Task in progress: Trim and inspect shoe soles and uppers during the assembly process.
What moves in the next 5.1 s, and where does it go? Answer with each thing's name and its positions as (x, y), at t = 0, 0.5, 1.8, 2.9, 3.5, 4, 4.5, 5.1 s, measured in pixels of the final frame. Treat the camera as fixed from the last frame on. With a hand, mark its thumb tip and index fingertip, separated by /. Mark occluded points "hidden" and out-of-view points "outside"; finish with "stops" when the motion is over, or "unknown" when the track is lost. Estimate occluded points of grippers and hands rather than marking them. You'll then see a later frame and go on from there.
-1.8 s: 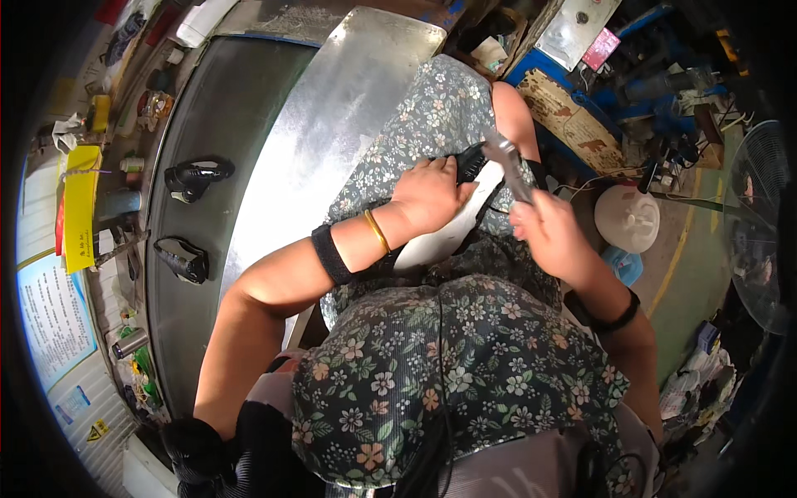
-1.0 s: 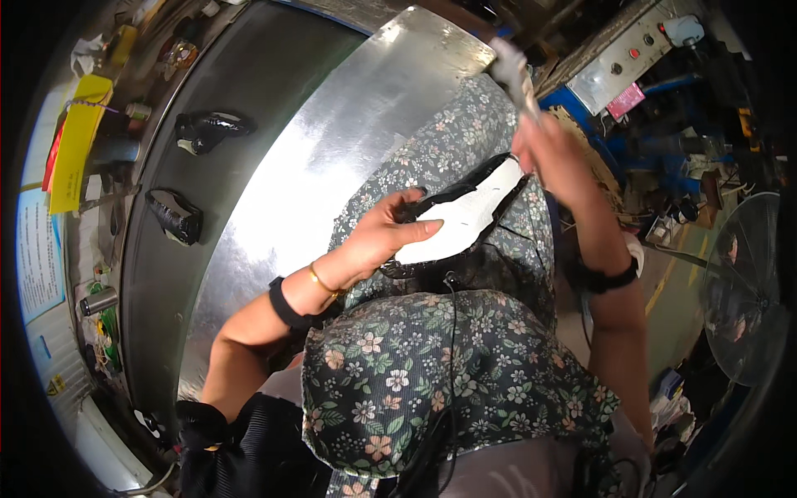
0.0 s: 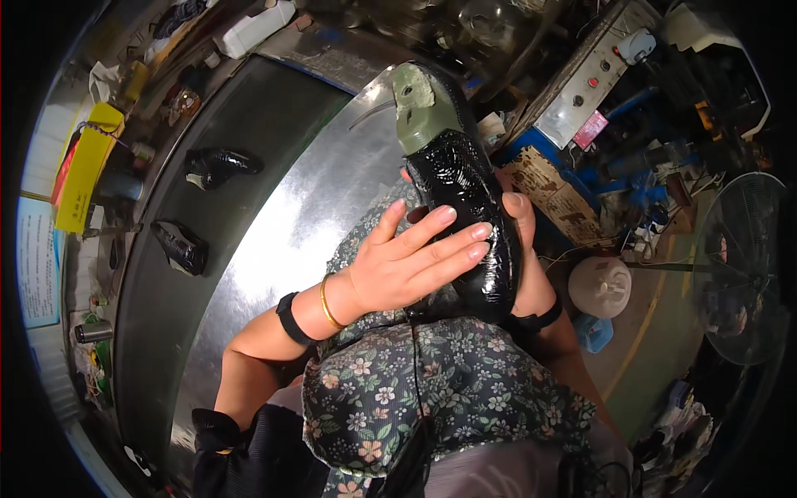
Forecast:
glossy black shoe on last: (455, 187) (495, 192) (708, 168) hidden (703, 183) stops
glossy black shoe on last: (222, 167) (222, 167) (222, 167) (228, 135) (391, 139) (519, 232) (491, 221) (487, 226)
left hand: (445, 258)/(470, 241) (476, 251)/(503, 234) (430, 270)/(439, 252) (254, 137)/(254, 149) (337, 205)/(338, 186) (450, 152)/(460, 161) (460, 181)/(456, 158) (465, 194)/(462, 171)
right hand: (511, 192)/(433, 175) (531, 187)/(465, 183) (691, 164)/(703, 156) (651, 160)/(654, 143) (496, 162)/(510, 128) (471, 187)/(469, 170) (489, 199)/(471, 207) (466, 227)/(471, 206)

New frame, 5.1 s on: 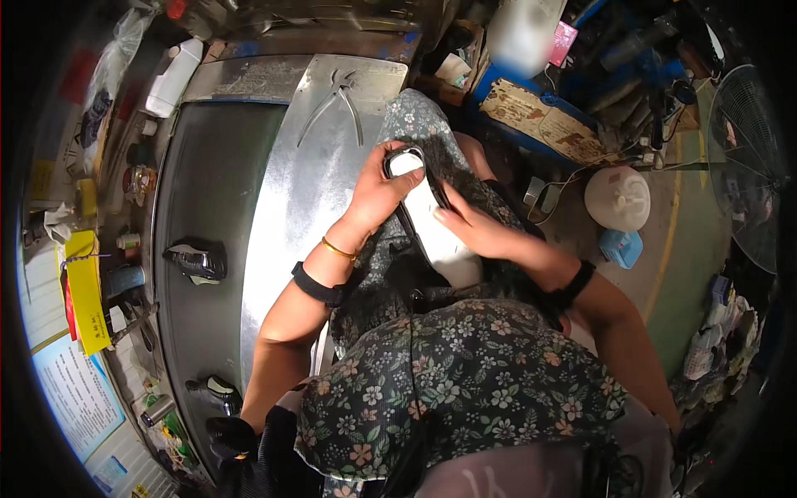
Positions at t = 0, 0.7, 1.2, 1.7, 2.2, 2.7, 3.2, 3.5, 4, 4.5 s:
metal lasting pliers: (336, 103) (336, 103) (336, 103) (338, 94) (481, 228) (481, 249) (452, 246) (452, 253) (482, 261) (449, 248)
glossy black shoe on last: (432, 218) (396, 208) (400, 247) (414, 266) (436, 251) (440, 252) (440, 243) (450, 241) (452, 251) (448, 245)
left hand: (417, 168)/(408, 142) (396, 182)/(365, 165) (410, 257)/(403, 213) (430, 254)/(412, 231) (432, 252)/(409, 232) (411, 236)/(392, 244) (421, 258)/(412, 235) (425, 255)/(419, 230) (448, 250)/(433, 214) (429, 286)/(421, 230)
right hand: (432, 202)/(433, 174) (404, 162)/(403, 155) (400, 96)/(411, 77) (325, 122)/(337, 111) (490, 239)/(506, 255) (498, 283)/(498, 278) (470, 274)/(481, 262) (472, 275)/(480, 264) (494, 290)/(505, 280) (457, 277)/(461, 265)

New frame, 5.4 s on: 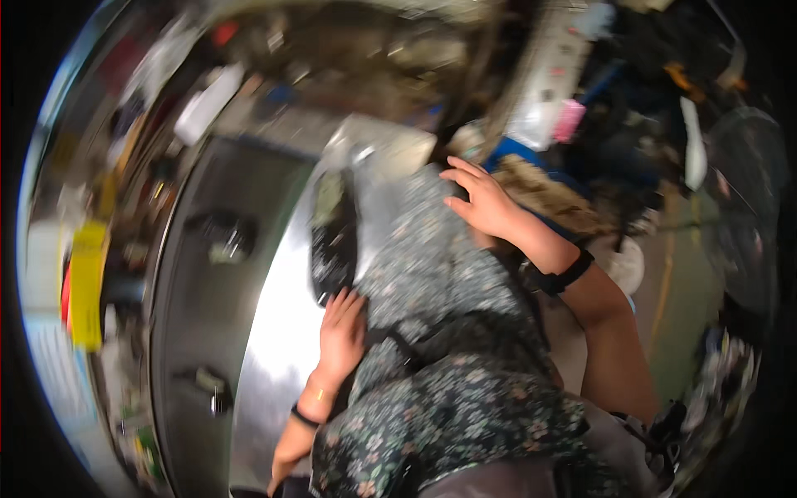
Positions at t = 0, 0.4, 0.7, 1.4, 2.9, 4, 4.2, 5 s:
glossy black shoe on last: (689, 143) (679, 137) (653, 135) (430, 262) (377, 75) stops
glossy black shoe on last: (334, 237) (331, 238) (331, 238) (318, 231) (686, 139) (674, 129) (675, 103) hidden
left hand: (357, 319)/(360, 301) (366, 293)/(372, 281) (429, 267)/(435, 252) (321, 279)/(311, 263) (390, 277)/(389, 262) (475, 224)/(576, 223) (557, 441)/(667, 324) (306, 132)/(259, 138)
right hand: (455, 197)/(452, 172) (670, 148)/(692, 133) (631, 183)/(666, 156) (482, 248)/(456, 235) (687, 144)/(694, 124) (662, 138)/(678, 115) (667, 115)/(678, 94) unknown

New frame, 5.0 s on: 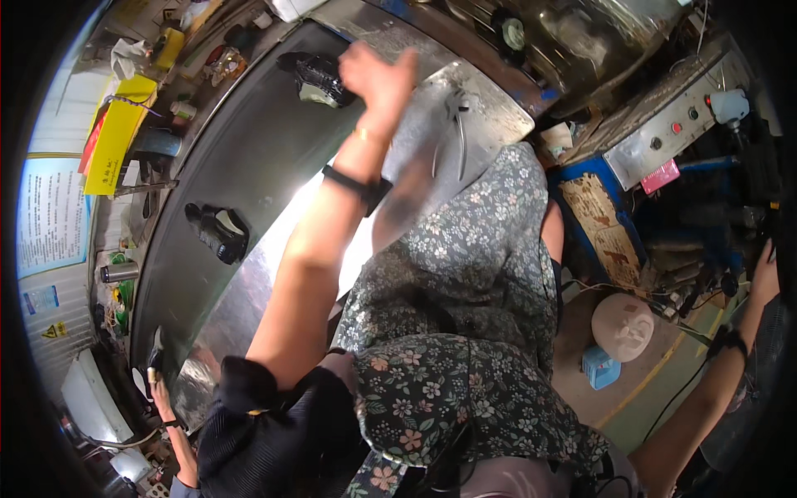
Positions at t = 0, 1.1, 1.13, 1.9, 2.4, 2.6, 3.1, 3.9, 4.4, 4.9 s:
glossy black shoe on last: (318, 77) (468, 280) (474, 283) (499, 287) (492, 268) (495, 273) (497, 271) (455, 233) (472, 240) (464, 250)
left hand: (420, 56)/(364, 41) (436, 187)/(464, 199) (447, 188)/(475, 201) (544, 235)/(535, 200) (502, 222)/(500, 189) (505, 230)/(507, 197) (509, 232)/(513, 199) (455, 202)/(442, 181) (476, 141)/(499, 160) (473, 237)/(456, 196)

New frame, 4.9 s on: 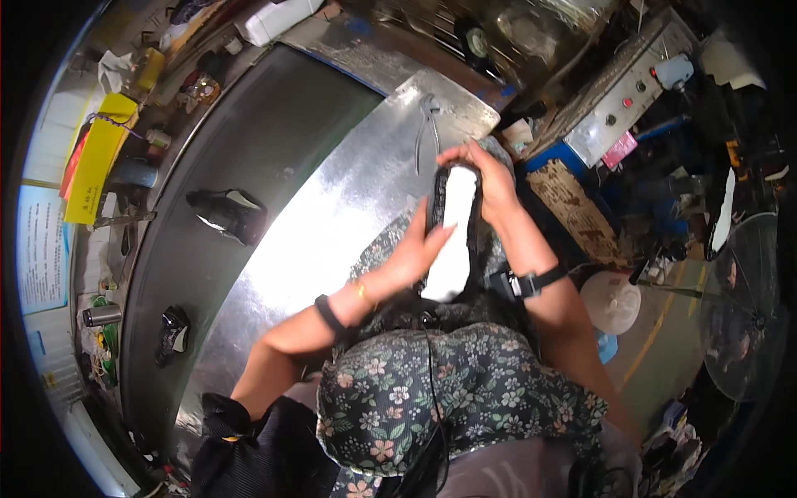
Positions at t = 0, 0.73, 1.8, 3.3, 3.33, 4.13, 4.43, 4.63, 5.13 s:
glossy black shoe on last: (719, 215) (724, 205) (476, 254) (454, 60) stops
glossy black shoe on last: (451, 232) (364, 179) (361, 173) (730, 208) (729, 208) (731, 198) (733, 182) (737, 182) (733, 201)
glossy black shoe on last: (227, 214) (227, 214) (227, 214) (227, 214) (227, 214) hidden hidden hidden (284, 153)
left hand: (457, 218)/(434, 187) (373, 248)/(357, 213) (371, 220)/(338, 194) (393, 246)/(387, 220) (397, 246)/(392, 221) (424, 232)/(425, 214) (403, 177)/(402, 161) (426, 172)/(428, 151) (325, 174)/(331, 138)
right hand: (473, 137)/(441, 154) (712, 202)/(729, 193) (523, 278)/(505, 244) (718, 219)/(737, 203) (719, 220)/(736, 202) (703, 193)/(720, 182) (711, 174)/(722, 166) (714, 172)/(726, 165) (555, 170)/(558, 156)

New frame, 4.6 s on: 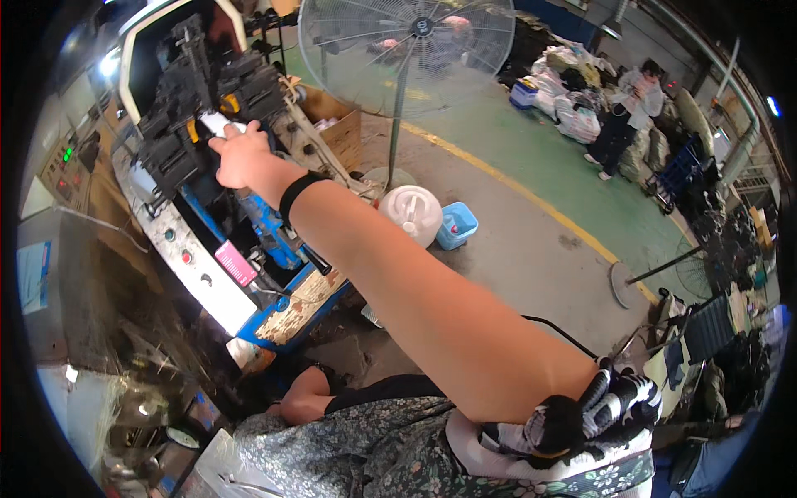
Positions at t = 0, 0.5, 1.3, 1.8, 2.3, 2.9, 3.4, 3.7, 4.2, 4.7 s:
glossy black shoe on last: (228, 132) (244, 200) stops
glossy black shoe on last: hidden outside outside outside outside (331, 478) (327, 469) (317, 470) (312, 483) (377, 484)
left hand: (278, 486)/(261, 478) outside outside outside outside/(313, 482) (289, 486)/(273, 479) (286, 473)/(270, 463) (263, 489)/(267, 470) (306, 493)/outside (368, 479)/(357, 458)
right hand: (223, 172)/(218, 142) (249, 408)/(236, 403) outside/(256, 495) outside outside (289, 460)/(303, 460) (309, 460)/(302, 449) (317, 472)/(304, 464) (313, 490)/(288, 467) (360, 472)/(345, 472)

